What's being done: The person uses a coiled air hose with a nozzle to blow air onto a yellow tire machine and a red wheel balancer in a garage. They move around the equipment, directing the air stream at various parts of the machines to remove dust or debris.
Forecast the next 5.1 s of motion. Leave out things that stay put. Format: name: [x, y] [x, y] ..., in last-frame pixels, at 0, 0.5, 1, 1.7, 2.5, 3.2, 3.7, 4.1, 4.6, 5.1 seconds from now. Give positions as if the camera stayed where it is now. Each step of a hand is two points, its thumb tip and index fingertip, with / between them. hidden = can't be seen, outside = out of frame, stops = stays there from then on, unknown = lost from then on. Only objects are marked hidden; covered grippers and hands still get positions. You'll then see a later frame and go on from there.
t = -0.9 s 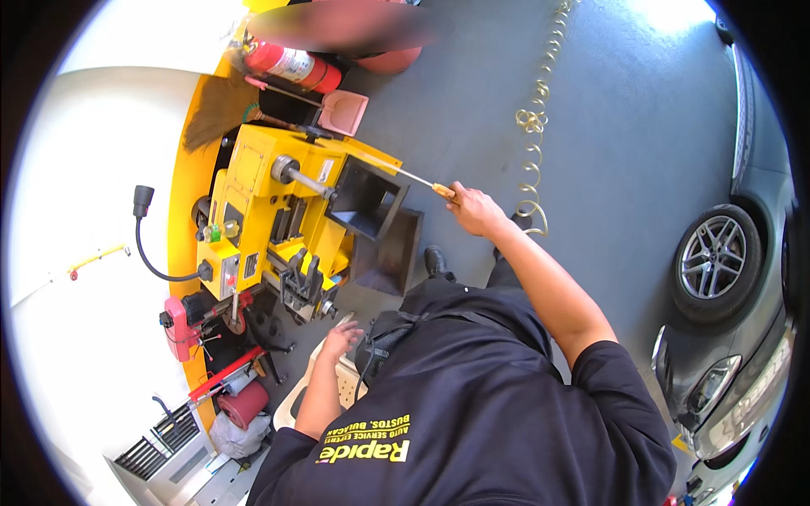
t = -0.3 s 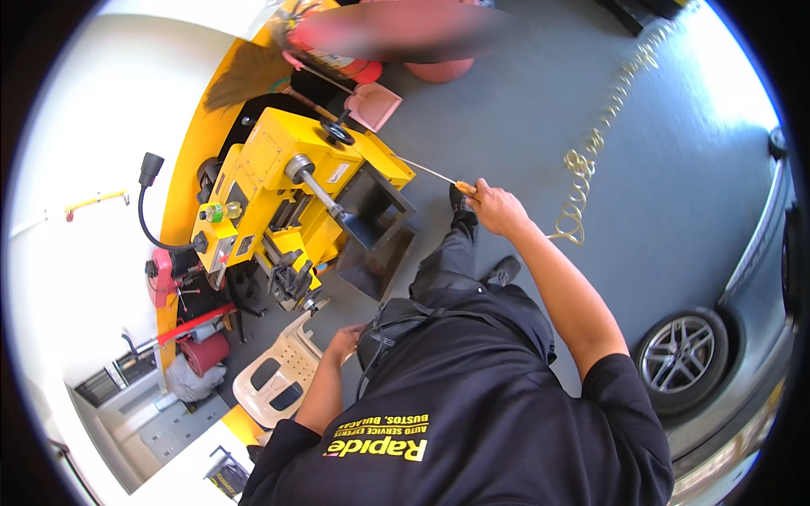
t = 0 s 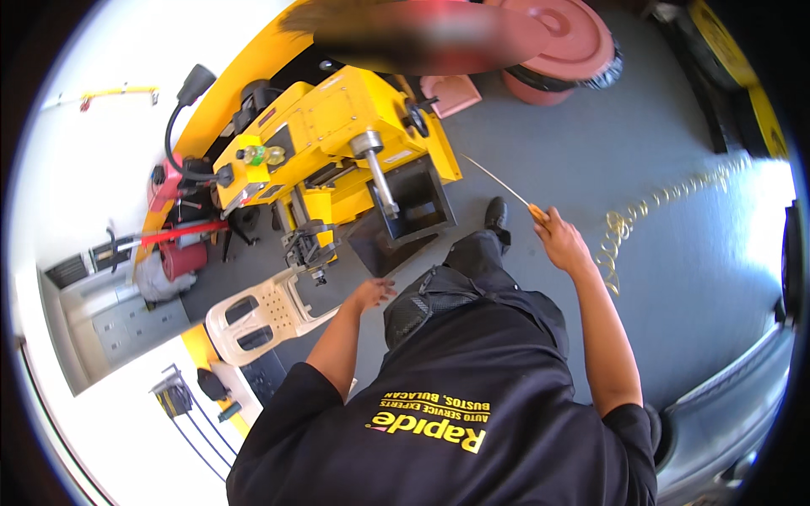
orange air blow gun with coiled hose: [537, 214] [453, 179] [403, 170] [567, 155] [776, 258] hidden hidden hidden hidden hidden
left hand: [386, 291]/[393, 282] [409, 297]/[413, 288] [455, 335]/[456, 328] [413, 263]/[417, 253] [553, 223]/[549, 221] [761, 134]/[758, 132] [744, 188]/[737, 188] unknown
right hand: [540, 226]/[551, 223] [474, 184]/[477, 175] [424, 168]/[423, 161] [574, 166]/[582, 159] [772, 255]/[774, 255] unknown

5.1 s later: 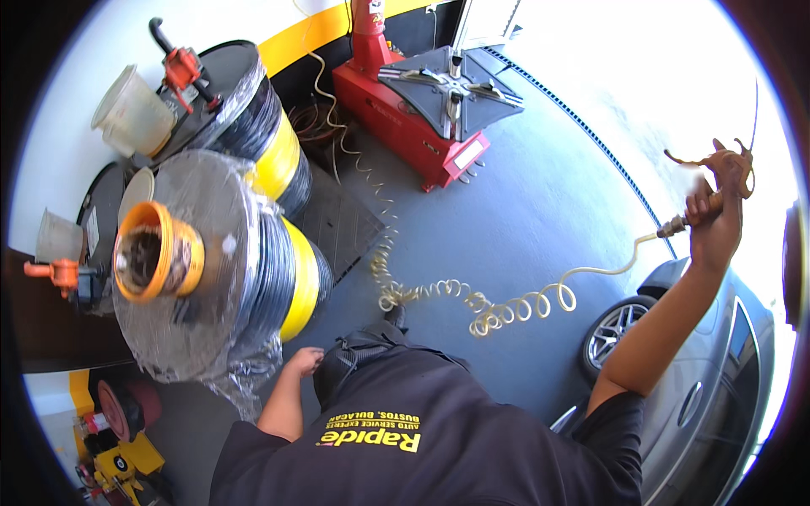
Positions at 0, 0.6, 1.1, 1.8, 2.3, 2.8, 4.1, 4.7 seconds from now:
orange air blow gun with coiled hose: [729, 168] [599, 77] [457, 12] outside outside outside outside outside
left hand: [322, 352]/[325, 350] [342, 75]/[340, 87] outside outside outside outside outside [423, 129]/[425, 133]
right hand: [736, 163]/[719, 143] [606, 75]/[588, 69] [454, 4]/[446, 4] outside outside outside [452, 40]/[454, 40] [521, 172]/[516, 183]

